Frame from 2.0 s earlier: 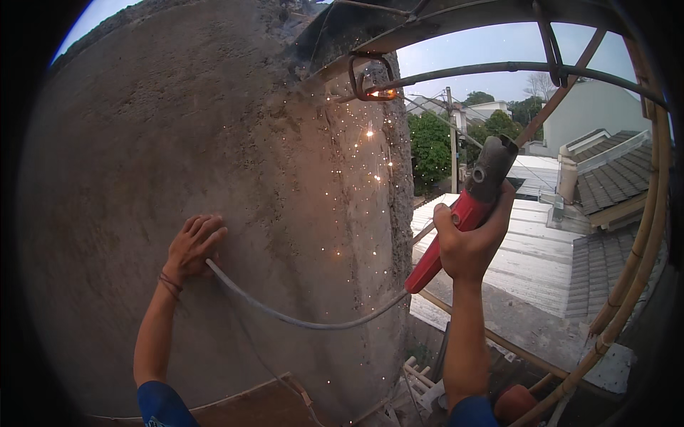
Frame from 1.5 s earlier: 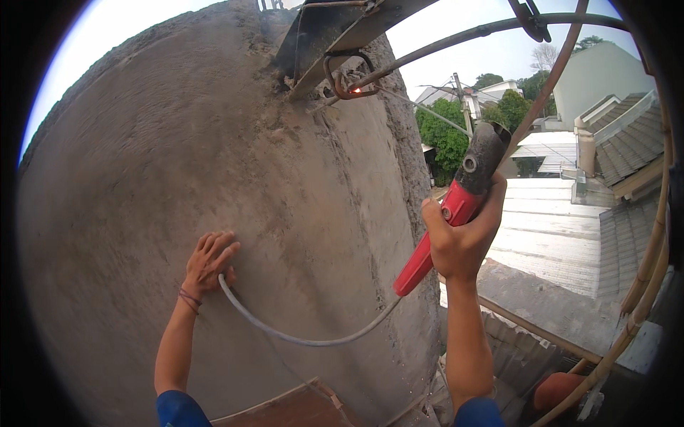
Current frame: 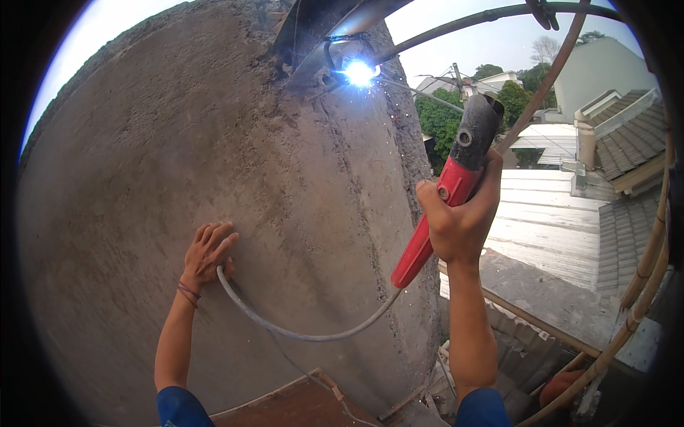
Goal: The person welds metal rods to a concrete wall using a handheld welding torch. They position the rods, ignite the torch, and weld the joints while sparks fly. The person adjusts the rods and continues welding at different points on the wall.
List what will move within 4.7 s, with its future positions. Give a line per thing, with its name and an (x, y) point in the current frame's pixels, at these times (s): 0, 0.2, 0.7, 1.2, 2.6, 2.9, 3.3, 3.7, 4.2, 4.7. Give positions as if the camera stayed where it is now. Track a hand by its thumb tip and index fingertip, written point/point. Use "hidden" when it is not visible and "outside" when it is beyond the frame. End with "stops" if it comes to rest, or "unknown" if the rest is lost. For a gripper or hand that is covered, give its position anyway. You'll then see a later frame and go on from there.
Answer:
red welding electrode holder: (452, 187) (451, 187) (453, 189) (478, 221) (373, 252) (379, 218) (377, 205) (382, 193) (381, 191) (375, 189)
grey welding cable: (302, 337) (301, 338) (299, 340) (282, 358) (345, 346) (347, 343) (336, 351) (337, 357) (333, 357) (330, 356)
left hand: (224, 262)/(235, 236) (225, 262)/(235, 236) (226, 262)/(236, 235) (229, 280)/(226, 258) (360, 329)/(381, 317) (363, 350)/(376, 349) (356, 362)/(367, 360) (359, 368)/(368, 365) (354, 369)/(366, 367) (352, 372)/(364, 370)
right hand: (426, 178)/(461, 152) (430, 182)/(461, 146) (429, 181)/(462, 146) (462, 189)/(510, 166) (382, 268)/(360, 239) (391, 234)/(366, 207) (390, 222)/(363, 194) (396, 212)/(368, 182) (393, 209)/(367, 180) (391, 202)/(358, 179)

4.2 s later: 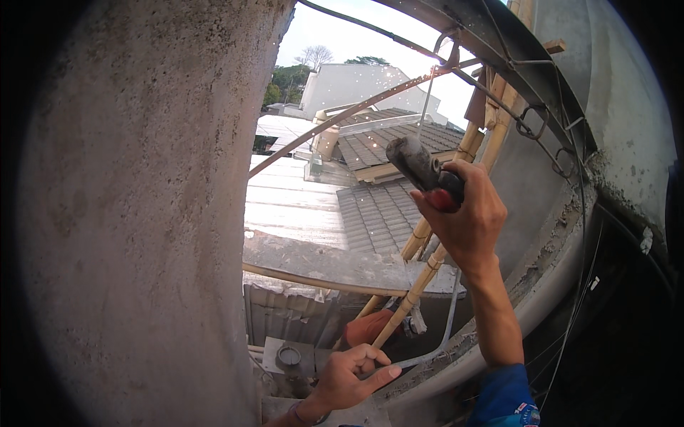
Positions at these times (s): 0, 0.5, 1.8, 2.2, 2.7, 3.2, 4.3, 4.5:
red welding electrode holder: (429, 177) (430, 175) (430, 170) (421, 192) (428, 177) (429, 169) (381, 292) (412, 370)
grey welding cable: (436, 353) (438, 353) (442, 355) (439, 356) (442, 358) (444, 357) (435, 385) (393, 420)
left hand: (395, 370)/(386, 365) (398, 373)/(388, 367) (400, 376)/(392, 369) (398, 376)/(391, 368) (403, 379)/(392, 373) (402, 379)/(392, 374) (386, 407)/(381, 400) (378, 418)/(380, 408)
right hand: (417, 194)/(449, 169) (428, 188)/(450, 166) (425, 190)/(452, 163) (416, 203)/(445, 179) (418, 192)/(452, 168) (427, 183)/(451, 163) (389, 311)/(399, 283) (402, 366)/(409, 351)

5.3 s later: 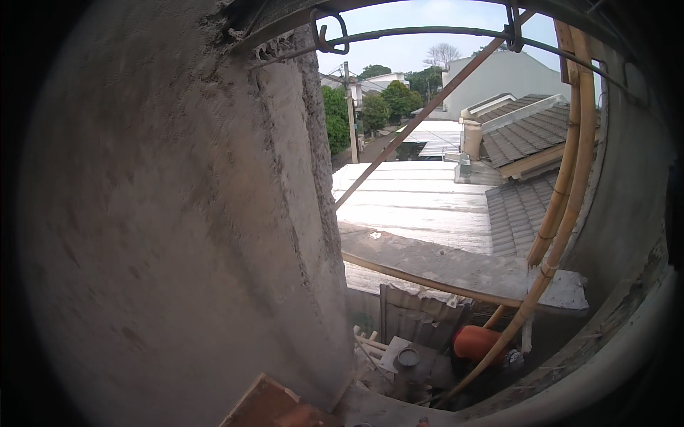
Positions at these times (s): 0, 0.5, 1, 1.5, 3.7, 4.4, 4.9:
left hand: (319, 423)/(319, 414) (246, 354)/(240, 356) (244, 358)/(239, 357) (249, 357)/(244, 361) outside outside unknown
right hand: outside/(425, 425) outside (453, 423)/(453, 421) outside/(459, 425) unknown

